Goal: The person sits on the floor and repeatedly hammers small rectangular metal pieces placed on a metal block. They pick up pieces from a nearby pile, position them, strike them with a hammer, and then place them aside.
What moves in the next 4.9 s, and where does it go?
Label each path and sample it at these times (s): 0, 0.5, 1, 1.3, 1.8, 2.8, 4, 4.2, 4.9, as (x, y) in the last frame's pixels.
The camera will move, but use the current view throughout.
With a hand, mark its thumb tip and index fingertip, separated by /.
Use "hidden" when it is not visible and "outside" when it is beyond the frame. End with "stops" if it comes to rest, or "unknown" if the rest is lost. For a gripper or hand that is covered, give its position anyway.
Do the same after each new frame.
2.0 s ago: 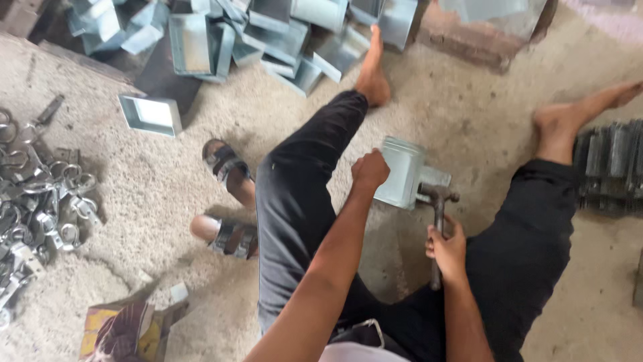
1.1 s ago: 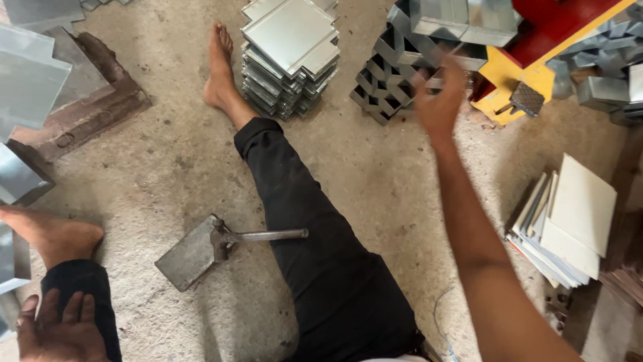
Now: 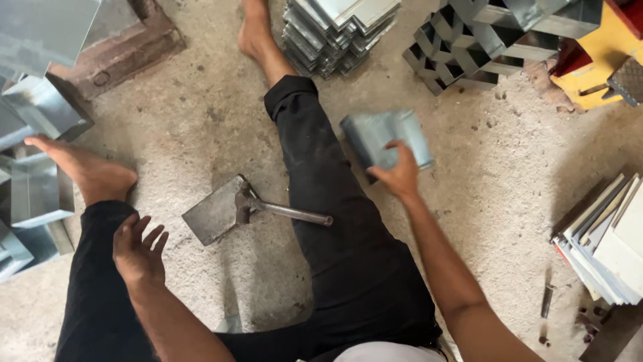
pair of galvanized metal trays: (387, 141) (373, 156) (373, 156) (373, 156) hidden hidden hidden hidden hidden
pair of galvanized metal trays: hidden hidden (531, 16) (433, 131) (381, 165) (381, 159) hidden hidden hidden
pair of galvanized metal trays: hidden hidden hidden (537, 16) (537, 16) (441, 87) (392, 157) (392, 157) hidden
pair of galvanized metal trays: hidden hidden hidden hidden hidden (520, 5) (527, 44) (511, 50) (393, 151)
left hand: (124, 228)/(134, 216) (132, 209)/(140, 202) (131, 214)/(139, 207) (144, 217)/(150, 209) (163, 211)/(164, 204) (172, 209)/(172, 203) (170, 210)/(168, 203) (169, 207)/(168, 199) (174, 210)/(170, 205)
right hand: (369, 170)/(387, 144) (391, 111)/(425, 77) (418, 23)/outside (382, 143)/(424, 118) (348, 162)/(383, 146) (409, 145)/(431, 102) (496, 48)/(534, 11) (474, 81)/(517, 51) (353, 163)/(393, 137)

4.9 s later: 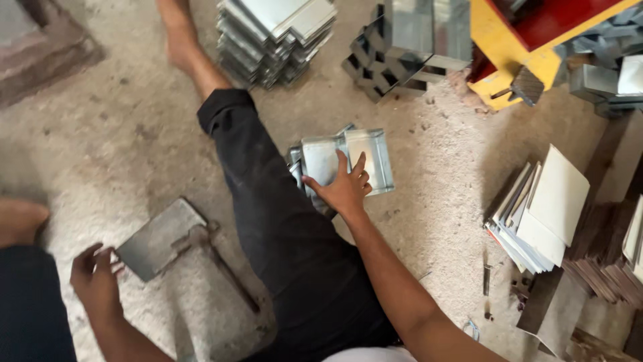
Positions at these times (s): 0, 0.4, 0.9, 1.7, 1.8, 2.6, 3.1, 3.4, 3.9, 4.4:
pair of galvanized metal trays: (429, 30) (434, 35) (409, 77) (361, 169) (361, 169) hidden hidden hidden hidden hidden
pair of galvanized metal trays: hidden hidden hidden (426, 31) (431, 26) (370, 161) (361, 160) (361, 160) (361, 160) hidden
galvanized metal tray: hidden hidden hidden hidden hidden (436, 55) (448, 35) (453, 37) (427, 125) (407, 143)
galvanized metal tray: hidden hidden hidden hidden hidden (400, 47) (408, 27) (417, 33) (380, 157) (349, 169)
left hand: (108, 253)/(101, 246) (101, 259)/(96, 252) (99, 255)/(94, 248) (97, 253)/(90, 246) (101, 254)/(93, 248) (110, 250)/(102, 243) (69, 260)/(65, 252) (76, 262)/(73, 254) (89, 250)/(85, 242) (87, 237)/(80, 231)
right hand: (308, 178)/(345, 148) (391, 46)/(443, 6) (386, 128)/(409, 91) (388, 70)/(425, 14) (401, 64)/(425, 16) (321, 176)/(364, 145) (384, 53)/(425, 15) (406, 49)/(432, 16) (378, 196)/(400, 156) (342, 181)/(351, 172)

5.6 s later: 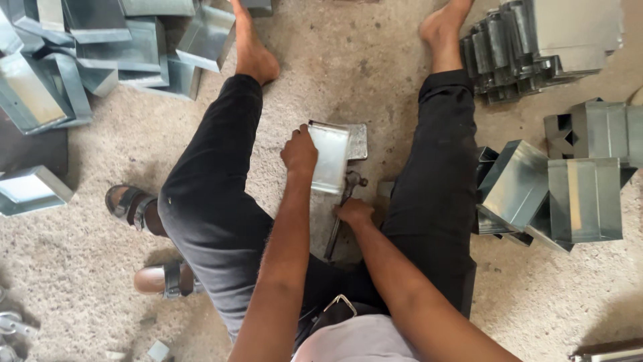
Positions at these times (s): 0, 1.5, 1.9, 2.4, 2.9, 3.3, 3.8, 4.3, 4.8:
ball-peen hammer: (343, 209) (371, 163) (412, 131) (378, 147) (384, 141) (355, 153) (350, 151) (355, 148) (383, 168)
galvanized metal tray: (328, 158) (311, 137) (314, 128) (312, 125) (352, 124) (354, 125) (352, 122) (351, 115) (335, 146)
left hand: (308, 143)/(304, 125) (326, 124)/(337, 108) (331, 119)/(330, 115) (333, 118)/(331, 116) (339, 130)/(330, 113) (343, 135)/(335, 119) (344, 133)/(334, 117) (340, 131)/(331, 114) (322, 139)/(312, 111)
right hand: (334, 209)/(348, 208) (365, 167)/(364, 163) (395, 158)/(405, 130) (375, 160)/(381, 139) (382, 150)/(398, 111) (347, 157)/(347, 124) (343, 156)/(344, 123) (352, 154)/(354, 123) (373, 161)/(382, 140)

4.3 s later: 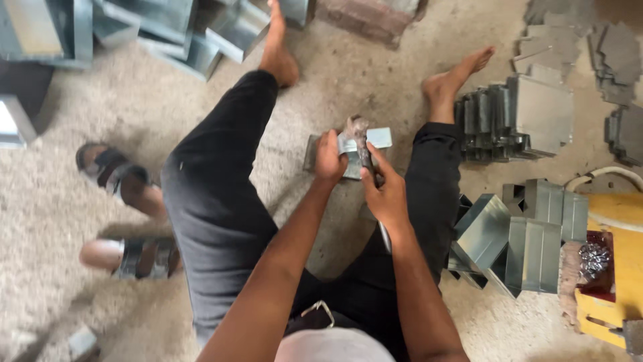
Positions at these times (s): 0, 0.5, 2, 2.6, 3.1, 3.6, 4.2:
ball-peen hammer: (368, 169) (378, 195) (376, 190) (397, 183) (403, 192) (385, 209) (395, 207)
galvanized metal tray: (360, 142) (332, 165) (322, 164) (353, 120) (348, 134) (351, 127) (318, 151)
left hand: (340, 154)/(338, 136) (319, 156)/(317, 129) (307, 146)/(313, 121) (349, 137)/(347, 136) (321, 136)/(325, 143) (333, 128)/(331, 129) (336, 153)/(342, 145)
right hand: (366, 173)/(374, 147) (373, 186)/(383, 170) (374, 184)/(380, 174) (389, 184)/(406, 168) (390, 206)/(408, 184) (380, 206)/(389, 187) (387, 206)/(400, 185)

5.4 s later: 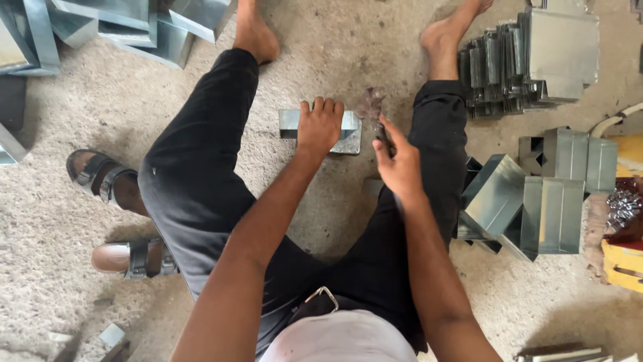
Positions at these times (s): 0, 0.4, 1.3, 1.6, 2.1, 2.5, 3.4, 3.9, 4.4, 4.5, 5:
ball-peen hammer: (383, 141) (386, 141) (336, 150) (345, 142) (393, 140) (384, 143) (387, 139) (344, 147) (370, 163) (376, 157) (386, 141)
galvanized metal tray: (318, 124) (315, 124) (351, 114) (349, 114) (322, 127) (325, 128) (349, 114) (349, 110) (316, 121) (308, 122) (310, 107)
left hand: (335, 115)/(335, 110) (333, 115)/(333, 108) (330, 130)/(324, 110) (330, 130)/(327, 112) (335, 116)/(336, 109) (339, 115)/(338, 110) (330, 126)/(326, 104) (327, 127)/(322, 109) (342, 134)/(331, 108) (340, 143)/(335, 114) (337, 130)/(329, 125)
right hand: (376, 139)/(389, 115) (376, 138)/(386, 114) (336, 153)/(338, 122) (344, 150)/(349, 118) (385, 139)/(401, 109) (380, 140)/(391, 115) (374, 162)/(396, 122) (344, 157)/(348, 122) (363, 163)/(376, 141) (367, 159)/(382, 137) (377, 156)/(399, 128)

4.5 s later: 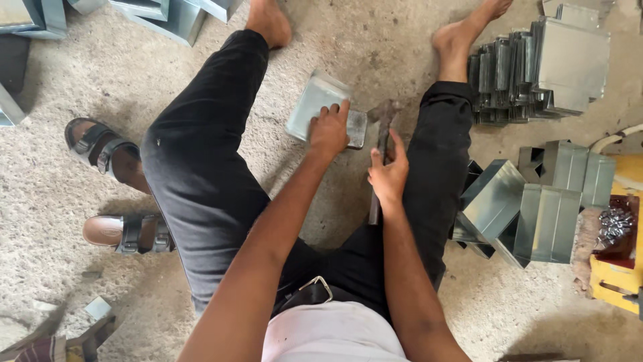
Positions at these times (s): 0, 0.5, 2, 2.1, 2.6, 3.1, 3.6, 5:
ball-peen hammer: (382, 149) (397, 132) (407, 146) (393, 150) (391, 152) (378, 154) (397, 122) (378, 140)
galvanized metal tray: (316, 108) (321, 93) (363, 98) (362, 99) (364, 100) (342, 129) (337, 113) (329, 117)
left hand: (347, 133)/(345, 103) (345, 120)/(338, 114) (334, 101)/(333, 93) (333, 100)/(334, 97) (338, 96)/(339, 102) (330, 111)/(320, 81) (316, 103)/(317, 75) (303, 74)/(300, 83)
right hand: (373, 151)/(390, 130) (387, 146)/(411, 120) (387, 173)/(407, 147) (370, 166)/(385, 139) (379, 159)/(393, 132) (371, 157)/(382, 143) (387, 133)/(401, 114) (373, 137)/(387, 124)

